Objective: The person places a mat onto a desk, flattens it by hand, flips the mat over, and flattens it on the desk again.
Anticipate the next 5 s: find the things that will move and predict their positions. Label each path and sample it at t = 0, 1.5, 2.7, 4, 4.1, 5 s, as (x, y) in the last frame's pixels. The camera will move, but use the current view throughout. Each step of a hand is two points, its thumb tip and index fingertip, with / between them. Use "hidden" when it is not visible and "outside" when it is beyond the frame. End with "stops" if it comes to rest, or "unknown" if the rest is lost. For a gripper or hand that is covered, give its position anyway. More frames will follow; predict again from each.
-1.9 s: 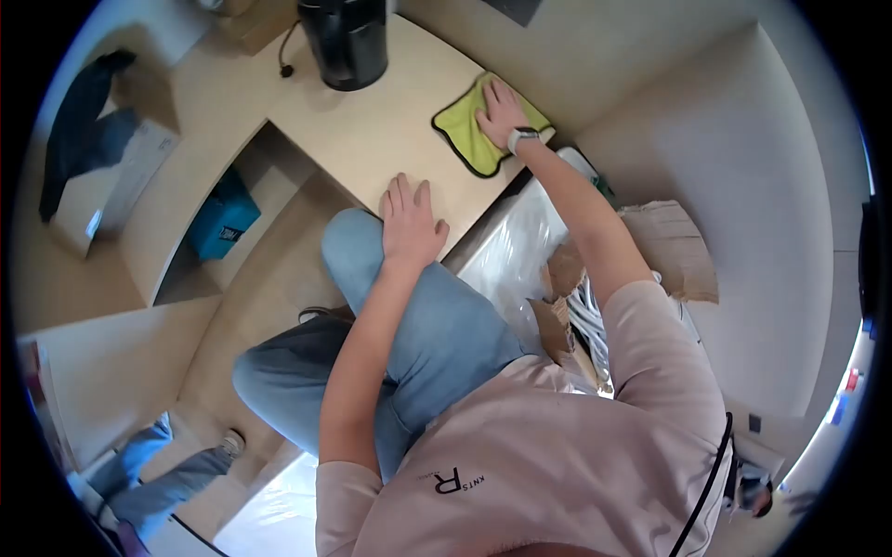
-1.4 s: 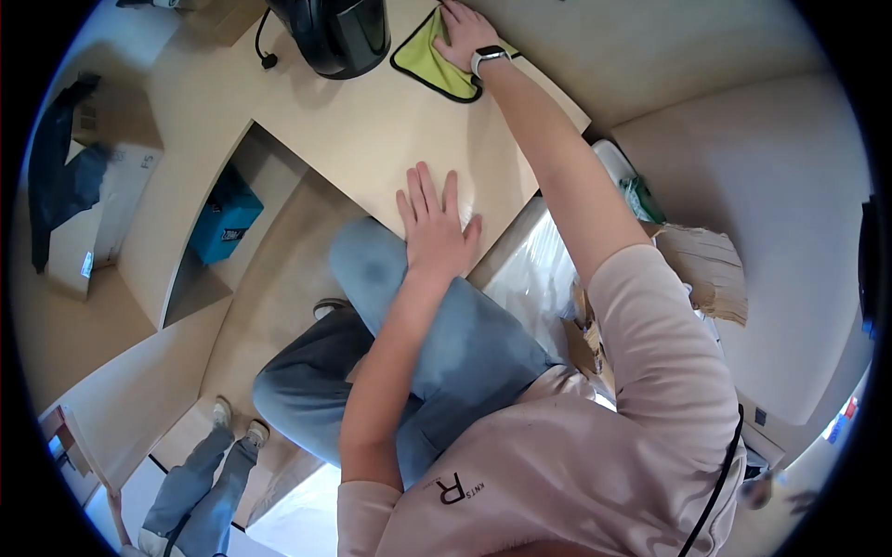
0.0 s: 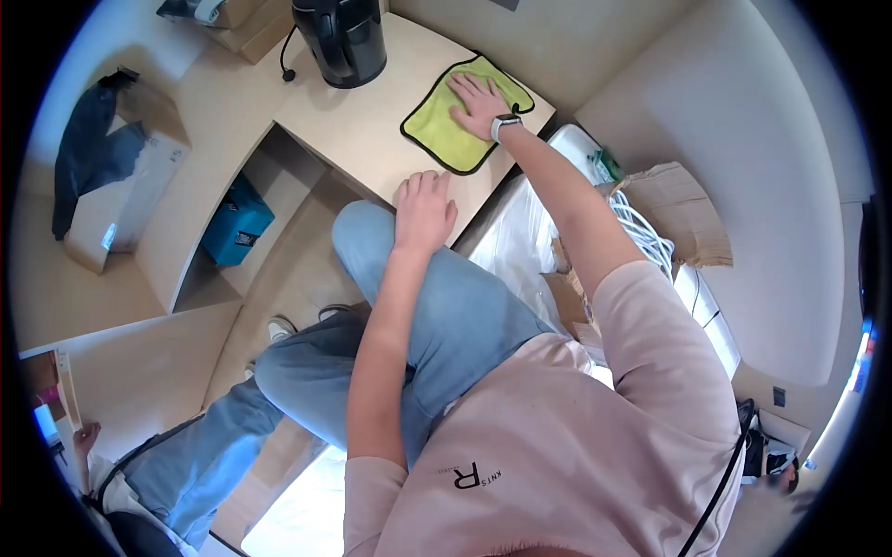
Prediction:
green and gray cloth mat: (464, 114) (468, 96) (480, 115) (475, 117) stops
left hand: (452, 203)/(449, 174) (446, 204)/(441, 181) (440, 196)/(431, 177) (441, 195)/(430, 173) (438, 196)/(427, 173) (441, 199)/(434, 166)
right hand: (451, 110)/(451, 80) (458, 98)/(459, 67) (439, 184)/(432, 142) (466, 109)/(475, 77) (463, 112)/(472, 80) (465, 101)/(478, 69)

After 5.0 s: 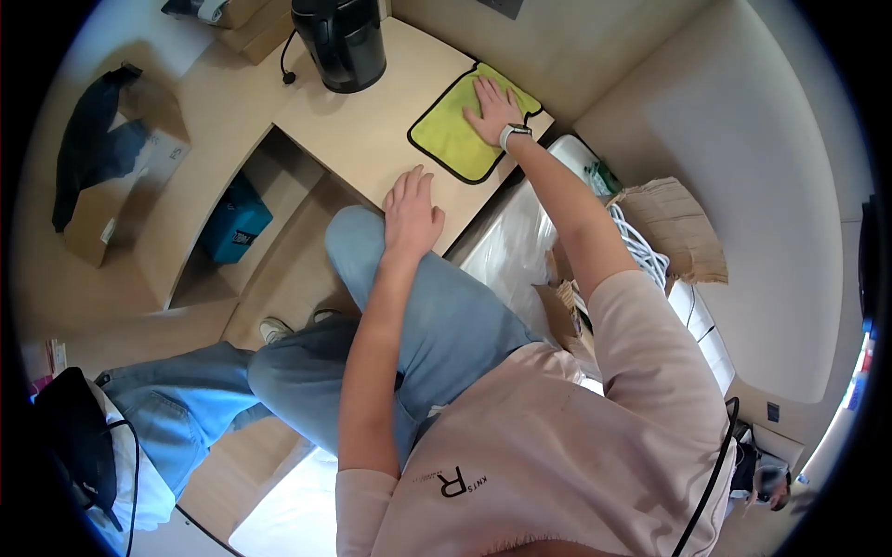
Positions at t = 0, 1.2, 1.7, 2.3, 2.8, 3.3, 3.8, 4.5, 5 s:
green and gray cloth mat: (470, 121) (403, 56) (468, 104) (459, 173) (461, 157) (476, 119) (444, 89) (414, 70) (491, 127)
left hand: (434, 209)/(428, 175) (443, 188)/(437, 160) (439, 206)/(435, 178) (438, 200)/(427, 179) (437, 214)/(432, 201) (441, 203)/(438, 193) (443, 195)/(439, 188) (441, 192)/(438, 185) (437, 210)/(433, 202)
right hand: (463, 109)/(477, 77) (385, 45)/(400, 21) (470, 91)/(484, 65) (436, 190)/(446, 151) (455, 149)/(468, 110) (468, 106)/(482, 74) (430, 76)/(444, 48) (405, 54)/(420, 29) (493, 119)/(515, 94)

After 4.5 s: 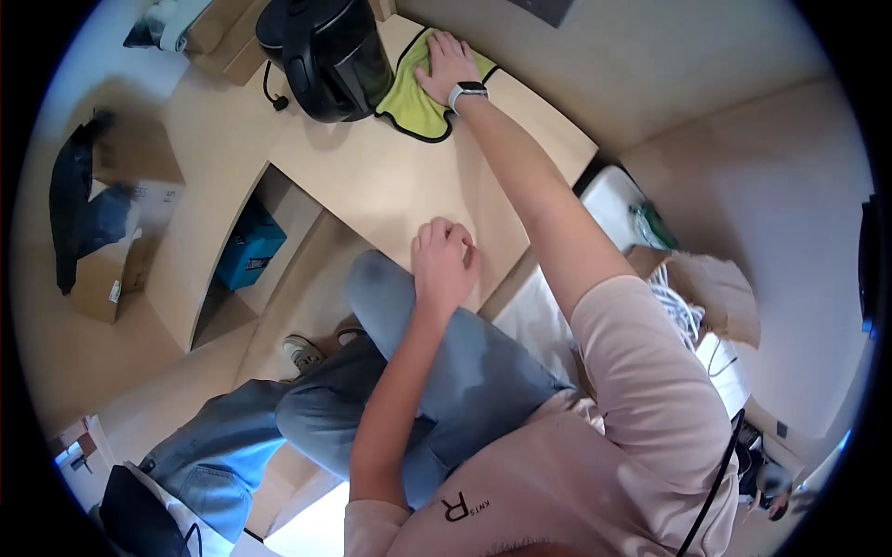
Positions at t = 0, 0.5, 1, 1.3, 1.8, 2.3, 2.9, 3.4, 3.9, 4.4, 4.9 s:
green and gray cloth mat: (429, 85) (526, 159) (465, 229) (493, 188) (492, 138) (433, 94) (430, 82) (532, 158) (494, 223) (489, 154) (460, 119)
left hand: (470, 251)/(466, 244) (466, 275)/(461, 265) (457, 279)/(447, 259) (466, 280)/(456, 239) (481, 272)/(467, 227) (491, 269)/(465, 221) (493, 270)/(468, 221) (483, 271)/(470, 227) (482, 269)/(462, 222) (483, 271)/(475, 226) (487, 264)/(473, 217)
right hand: (417, 66)/(434, 32) (529, 151)/(554, 118) (444, 255)/(454, 207) (485, 176)/(507, 130) (480, 117)/(504, 82) (424, 69)/(447, 39) (418, 67)/(438, 33) (543, 143)/(568, 112) (469, 241)/(477, 193) (480, 139)/(504, 97) unknown

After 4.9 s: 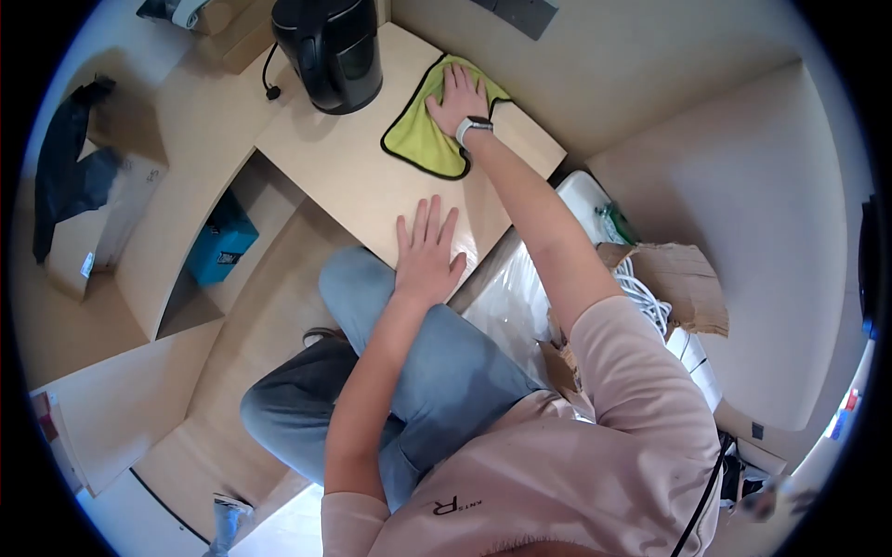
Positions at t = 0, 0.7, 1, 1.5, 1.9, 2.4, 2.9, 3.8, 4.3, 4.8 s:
green and gray cloth mat: (441, 121) (409, 82) (458, 125) (462, 181) (463, 182) (460, 187) (446, 198) (410, 236) (424, 238) (416, 234)
left hand: (461, 254)/(449, 209) (464, 256)/(453, 205) (460, 255)/(441, 203) (445, 254)/(429, 215) (420, 235)/(409, 217) (428, 246)/(423, 236) (421, 255)/(412, 261) (409, 250)/(378, 228) (396, 241)/(374, 220) (365, 208)/(365, 210)

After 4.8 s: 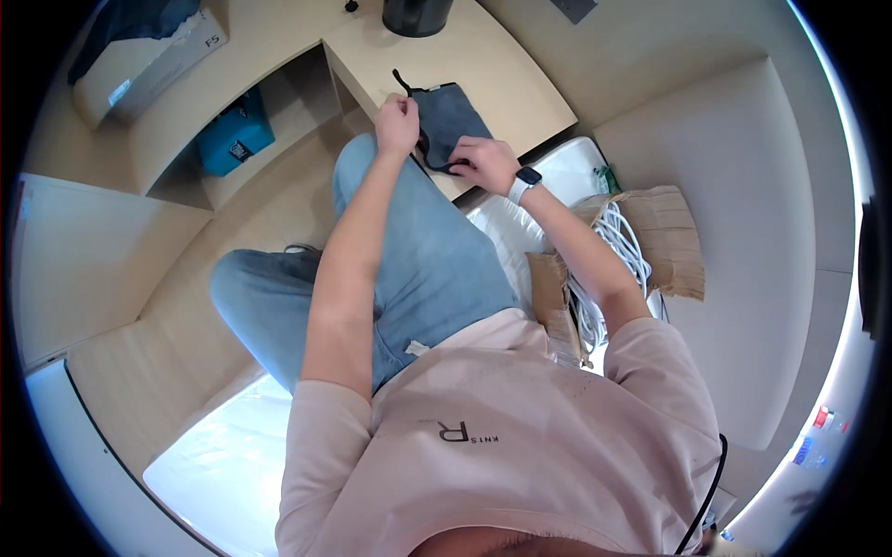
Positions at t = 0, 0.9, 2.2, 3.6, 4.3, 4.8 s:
green and gray cloth mat: (449, 127) (449, 131) (449, 126) (448, 129) (488, 105) (483, 115)
left hand: (411, 98)/(408, 103) (415, 112)/(400, 95) (428, 114)/(431, 84) (458, 140)/(447, 100) (455, 136)/(439, 100) (446, 120)/(432, 96)
right hand: (454, 170)/(456, 163) (478, 139)/(482, 121) (441, 149)/(442, 106) (442, 122)/(445, 83) (467, 97)/(476, 67) (453, 120)/(458, 89)

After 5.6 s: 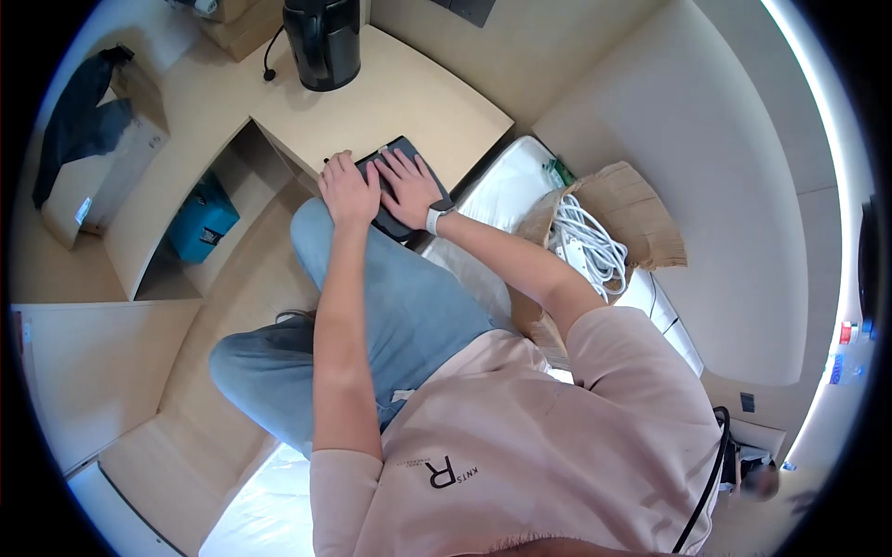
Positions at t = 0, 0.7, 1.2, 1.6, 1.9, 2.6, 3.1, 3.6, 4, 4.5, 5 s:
green and gray cloth mat: (397, 188) (465, 111) (407, 184) (395, 192) (445, 129) (453, 117) (380, 182) (384, 182) (380, 182) stops
left hand: (369, 163)/(347, 152) (384, 171)/(348, 149) (383, 156)/(347, 140) (374, 170)/(349, 152) (374, 175)/(355, 156) (398, 174)/(364, 145) (379, 151)/(349, 136) (381, 153)/(353, 139) (350, 277)/(336, 244) (326, 448)/(295, 433) (318, 448)/(306, 438)
right hand: (378, 198)/(376, 162) (455, 109)/(456, 83) (394, 198)/(378, 166) (387, 207)/(369, 178) (438, 133)/(429, 104) (441, 119)/(440, 89) (365, 204)/(349, 170) stops

